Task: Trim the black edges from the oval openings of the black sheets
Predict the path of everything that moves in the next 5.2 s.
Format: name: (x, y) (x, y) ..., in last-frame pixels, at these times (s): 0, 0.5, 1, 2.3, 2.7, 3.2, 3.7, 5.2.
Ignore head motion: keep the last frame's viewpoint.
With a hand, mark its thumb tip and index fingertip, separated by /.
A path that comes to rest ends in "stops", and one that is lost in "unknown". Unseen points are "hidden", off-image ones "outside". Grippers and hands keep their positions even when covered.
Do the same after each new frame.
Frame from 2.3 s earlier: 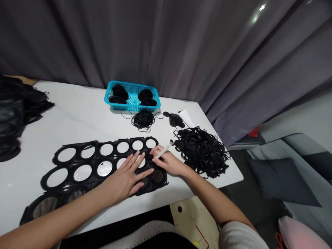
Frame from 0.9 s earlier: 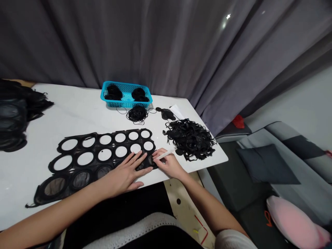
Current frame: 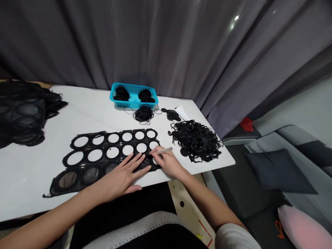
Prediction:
white pen-shaped trimming tool: (163, 151) (155, 157) (168, 144) (135, 182) (136, 149) (122, 166) (118, 190) (99, 199)
right hand: (155, 152)/(152, 155) (145, 165)/(146, 166) (158, 145)/(153, 148) (129, 174)/(127, 176) (125, 152)/(123, 156) (109, 179)/(112, 181) (110, 184)/(108, 186) (92, 188)/(89, 190)

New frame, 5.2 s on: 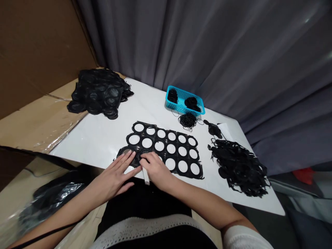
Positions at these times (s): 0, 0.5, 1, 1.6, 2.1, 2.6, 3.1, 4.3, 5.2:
white pen-shaped trimming tool: (146, 175) (154, 130) (137, 148) (136, 151) (151, 130) (247, 153) (213, 139) (204, 142) (200, 133)
black oval cutout: (128, 154) (128, 154) (128, 154) (124, 158) (135, 143) (225, 153) hidden hidden hidden
black oval cutout: (144, 156) (143, 135) hidden hidden hidden hidden hidden hidden hidden
left hand: (131, 179)/(143, 168) (129, 182)/(139, 169) (121, 179)/(126, 167) (120, 177)/(125, 166) (118, 175)/(125, 167) (136, 151)/(141, 149) (184, 155)/(189, 148) (184, 157)/(189, 149) (178, 153)/(179, 142)
right hand: (143, 163)/(140, 164) (147, 130)/(145, 135) (125, 157)/(126, 161) (125, 159)/(128, 163) (140, 133)/(142, 139) (234, 150)/(233, 154) (201, 137)/(201, 139) (195, 139)/(196, 142) (190, 133)/(190, 136)

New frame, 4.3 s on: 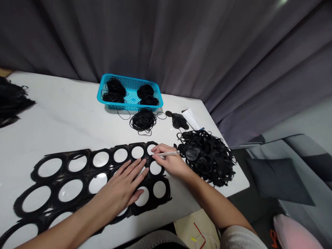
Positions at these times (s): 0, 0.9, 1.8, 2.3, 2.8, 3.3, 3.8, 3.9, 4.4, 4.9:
white pen-shaped trimming tool: (167, 154) (158, 146) (146, 172) (170, 126) (135, 157) (130, 170) (122, 148) (116, 158) (115, 161) (120, 148)
thin black ring trimming: hidden hidden hidden hidden hidden hidden hidden (96, 166) (95, 167) (107, 147)
left hand: (144, 186)/(150, 171) (134, 186)/(134, 166) (133, 189)/(136, 168) (128, 189)/(131, 168) (117, 190)/(119, 170) (116, 189)/(120, 171) (101, 196)/(100, 175) stops
right hand: (154, 154)/(157, 158) (145, 151)/(146, 154) (138, 167)/(134, 166) (157, 128)/(159, 132) (120, 165)/(121, 167) (125, 165)/(121, 165) (106, 159)/(111, 161) (99, 170)/(102, 172) (98, 171)/(98, 175) (117, 146)/(116, 150)

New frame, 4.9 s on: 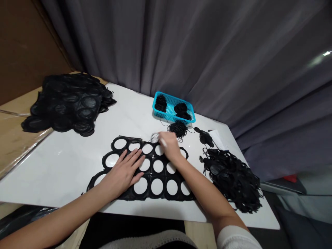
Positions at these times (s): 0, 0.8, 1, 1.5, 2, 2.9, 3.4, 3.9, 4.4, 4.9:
white pen-shaped trimming tool: (163, 142) (146, 147) (145, 149) (160, 121) (132, 143) (148, 124) (128, 159) (125, 171) (124, 183) (143, 156)
thin black ring trimming: hidden (134, 148) (134, 149) (150, 123) hidden hidden hidden hidden hidden hidden
thin black ring trimming: hidden hidden hidden hidden (117, 146) (138, 125) hidden hidden hidden hidden
thin black ring trimming: hidden hidden hidden hidden hidden hidden (109, 163) (110, 164) (111, 163) (127, 158)
left hand: (144, 172)/(147, 158) (131, 170)/(132, 156) (130, 170)/(132, 156) (129, 171)/(131, 157) (122, 171)/(122, 157) (115, 175)/(117, 163) (110, 187)/(113, 176) (110, 188)/(113, 175) (110, 188)/(113, 175) (119, 189)/(122, 175)
right hand: (161, 139)/(159, 142) (135, 151)/(136, 153) (134, 153)/(134, 156) (151, 122)/(152, 126) (119, 149)/(121, 152) (139, 125)/(140, 129) (113, 168)/(116, 171) (113, 174)/(114, 177) (114, 172)/(110, 173) (131, 162)/(133, 166)

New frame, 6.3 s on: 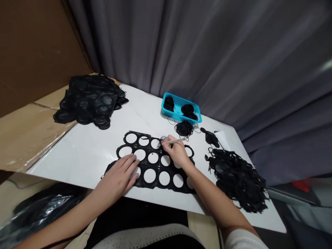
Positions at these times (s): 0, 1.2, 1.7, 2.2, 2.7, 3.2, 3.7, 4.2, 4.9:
white pen-shaped trimming tool: (175, 141) (171, 153) (176, 147) (175, 153) (167, 160) (167, 161) (180, 137) (181, 160) (179, 164)
thin black ring trimming: hidden (152, 157) (160, 156) (165, 157) hidden hidden hidden hidden hidden
left hand: (139, 174)/(142, 162) (153, 168)/(151, 152) (157, 157)/(160, 143) (160, 154)/(161, 146) (147, 177)/(153, 166) (146, 177)/(153, 166) (144, 175)/(151, 166) (157, 175)/(164, 166) (156, 175)/(163, 166)
right hand: (164, 142)/(165, 146) (157, 157)/(159, 160) (166, 152)/(170, 153) (174, 154)/(173, 156) (155, 162)/(157, 165) (155, 162)/(158, 166) (176, 136)/(174, 139) (168, 162)/(171, 166) (168, 163)/(170, 168)

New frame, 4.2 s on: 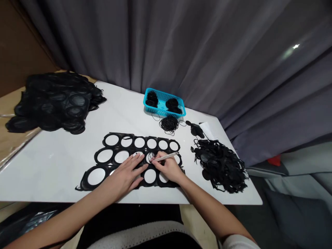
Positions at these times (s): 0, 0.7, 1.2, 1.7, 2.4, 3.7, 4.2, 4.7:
white pen-shaped trimming tool: (166, 157) (164, 162) (178, 138) (181, 158) (176, 167) (186, 166) (210, 137) (205, 152)
thin black ring trimming: (151, 158) (152, 157) (172, 136) hidden hidden hidden hidden hidden
thin black ring trimming: hidden hidden hidden hidden hidden (176, 157) (195, 137) (185, 159)
left hand: (142, 176)/(149, 166) (141, 177)/(148, 166) (140, 176)/(148, 166) (156, 174)/(165, 164) (157, 177)/(167, 165) (167, 173)/(178, 164) (168, 173)/(176, 164) (183, 159)/(187, 143)
right hand: (153, 161)/(156, 165) (152, 162)/(155, 167) (175, 138)/(173, 142) (168, 160)/(171, 163) (166, 165)/(167, 168) (177, 164)/(178, 167) (197, 135)/(201, 140) (190, 158)/(195, 159)

